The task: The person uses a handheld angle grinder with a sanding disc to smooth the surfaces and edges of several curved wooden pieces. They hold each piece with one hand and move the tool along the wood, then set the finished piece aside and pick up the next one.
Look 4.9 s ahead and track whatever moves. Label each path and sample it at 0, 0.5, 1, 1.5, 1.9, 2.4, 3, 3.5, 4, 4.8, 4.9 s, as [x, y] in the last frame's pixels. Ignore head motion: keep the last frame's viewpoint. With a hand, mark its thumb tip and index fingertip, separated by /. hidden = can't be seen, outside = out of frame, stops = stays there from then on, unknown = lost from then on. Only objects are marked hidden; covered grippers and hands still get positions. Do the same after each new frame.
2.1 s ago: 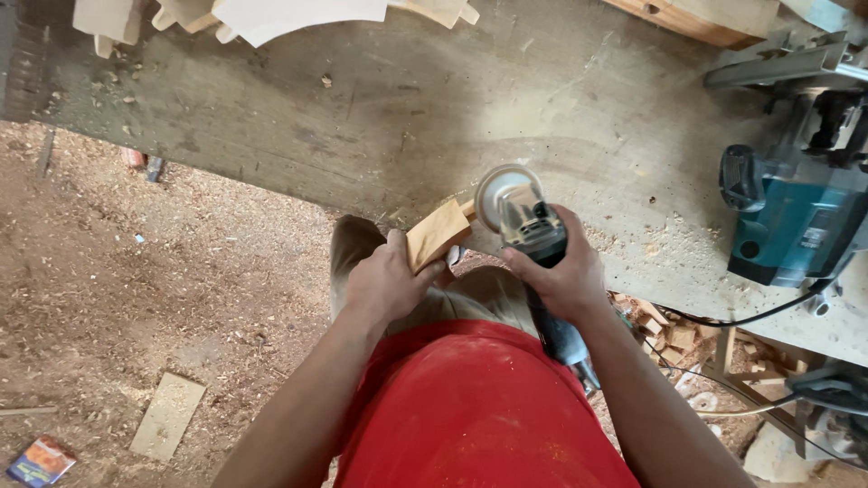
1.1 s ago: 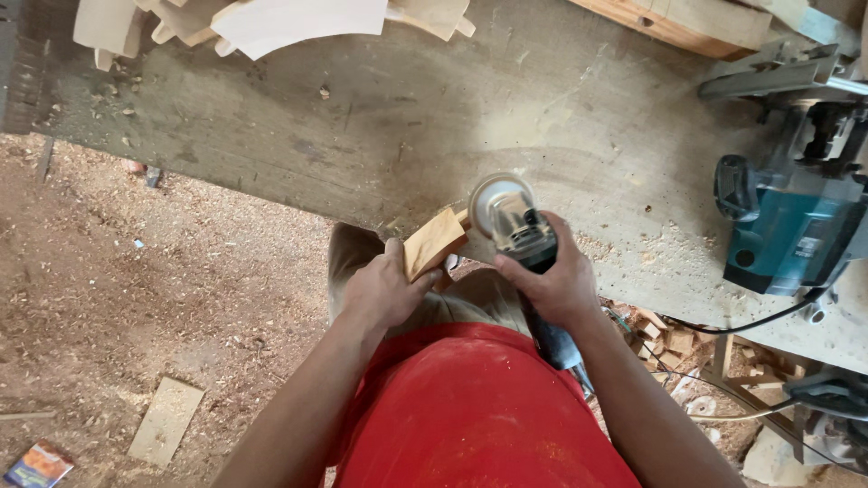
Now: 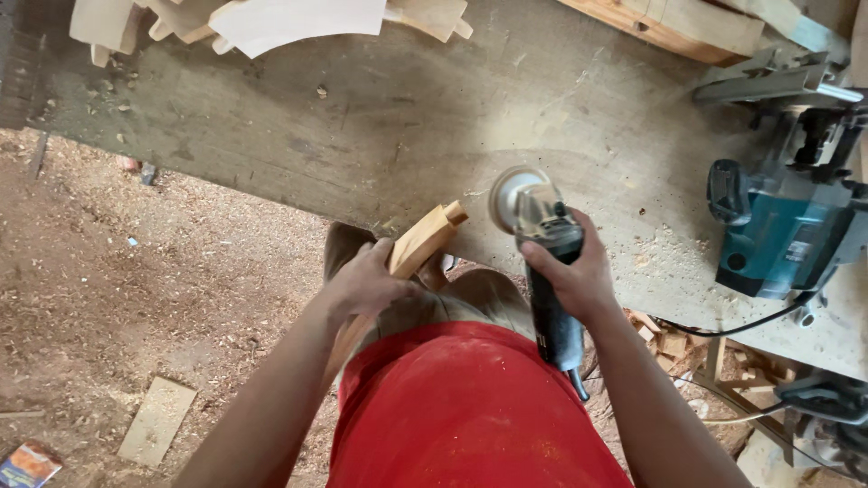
angle grinder with sanding disc: [549, 252] [545, 244] [503, 252] [497, 255] [496, 256] [500, 258] [508, 251] [502, 256] [521, 250] [508, 257] [512, 255]
curved wooden piece with tenons: [393, 270] [333, 304] [296, 306] [296, 307] [297, 308] [300, 310] [297, 304] [300, 307] [299, 311] [302, 319] [304, 318]
left hand: [421, 290]/[396, 248] [419, 268]/[399, 258] [418, 271]/[381, 272] [419, 273]/[382, 274] [420, 277]/[381, 274] [420, 280]/[382, 276] [418, 275]/[383, 275] stops
right hand: [523, 252]/[559, 213] [519, 257]/[553, 207] [474, 276]/[507, 213] [466, 278]/[498, 216] [465, 278]/[497, 215] [469, 278]/[500, 214] [478, 270]/[511, 210] [471, 278]/[498, 217] [491, 273]/[525, 215] [478, 281]/[508, 217] [482, 278]/[516, 218]

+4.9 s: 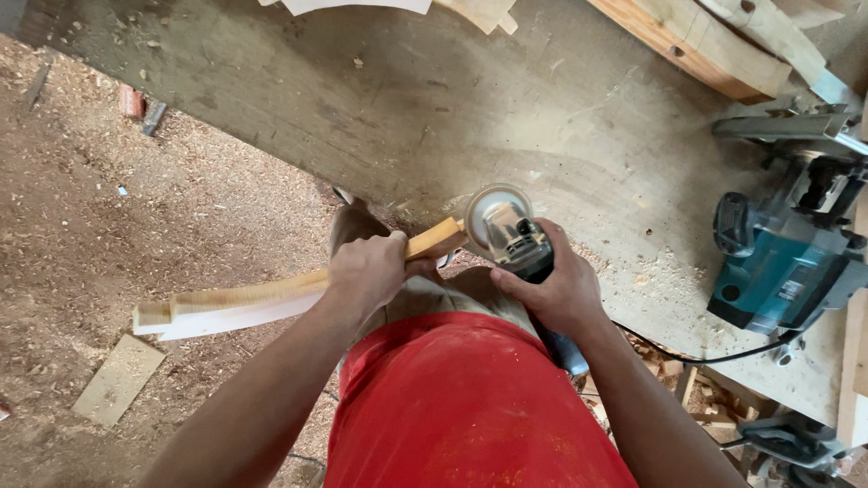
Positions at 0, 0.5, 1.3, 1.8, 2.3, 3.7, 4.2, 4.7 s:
angle grinder with sanding disc: [529, 259] [527, 257] [545, 255] [525, 264] [567, 263] [506, 252] stops
curved wooden piece with tenons: [308, 291] [314, 298] [322, 311] [327, 319] [322, 316] [339, 271] stops
left hand: [436, 266]/[398, 257] [435, 263]/[398, 256] [422, 263]/[399, 262] [410, 264]/[405, 261] [432, 296]/[404, 261] [415, 277]/[396, 247] stops
right hand: [497, 276]/[536, 223] [494, 277]/[536, 218] [514, 271]/[557, 221] [493, 281]/[532, 228] [539, 267]/[578, 230] [475, 273]/[512, 210] stops

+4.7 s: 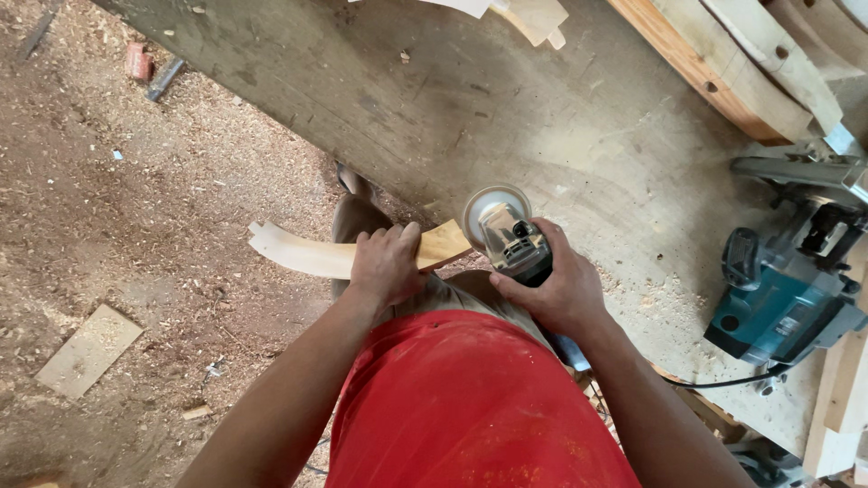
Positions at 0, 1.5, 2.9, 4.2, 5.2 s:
angle grinder with sanding disc: [526, 260] [527, 261] [542, 257] [549, 250] [507, 237]
curved wooden piece with tenons: [349, 262] [348, 255] [353, 266] [379, 266] [382, 269]
left hand: [425, 277]/[411, 244] [417, 262]/[410, 239] [426, 274]/[412, 247] [423, 241]/[412, 223] [421, 236]/[404, 223]
right hand: [496, 281]/[532, 221] [498, 280]/[534, 222] [511, 268]/[546, 220] [520, 259]/[553, 211] [474, 252]/[516, 197]

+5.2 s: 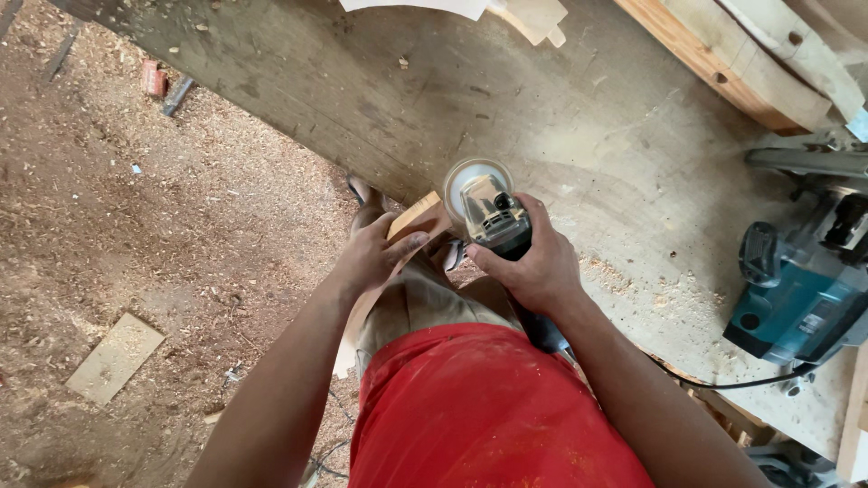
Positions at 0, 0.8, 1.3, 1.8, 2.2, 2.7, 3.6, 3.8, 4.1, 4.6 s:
angle grinder with sanding disc: [507, 236] [519, 238] [513, 237] [515, 240] [530, 240] [520, 241] [526, 239] [550, 241] [637, 275] [674, 303]
curved wooden piece with tenons: [385, 271] [383, 271] [406, 238] [407, 237] [410, 234] [407, 242] [406, 247] [398, 242] [401, 266] [387, 297]
left hand: [422, 237]/[406, 224] [422, 236]/[405, 222] [425, 242]/[405, 220] [426, 243]/[409, 224] [426, 244]/[407, 232] [427, 249]/[404, 238] [428, 251]/[406, 242] [424, 250]/[395, 241] [414, 311]/[400, 270] [286, 258]/[368, 246]
right hand: [474, 253]/[516, 195] [488, 250]/[526, 200] [480, 254]/[522, 200] [483, 258]/[523, 205] [502, 250]/[530, 206] [489, 258]/[524, 206] [496, 255]/[526, 205] [528, 241]/[546, 209] [622, 272]/[637, 242] [662, 294]/[680, 266]

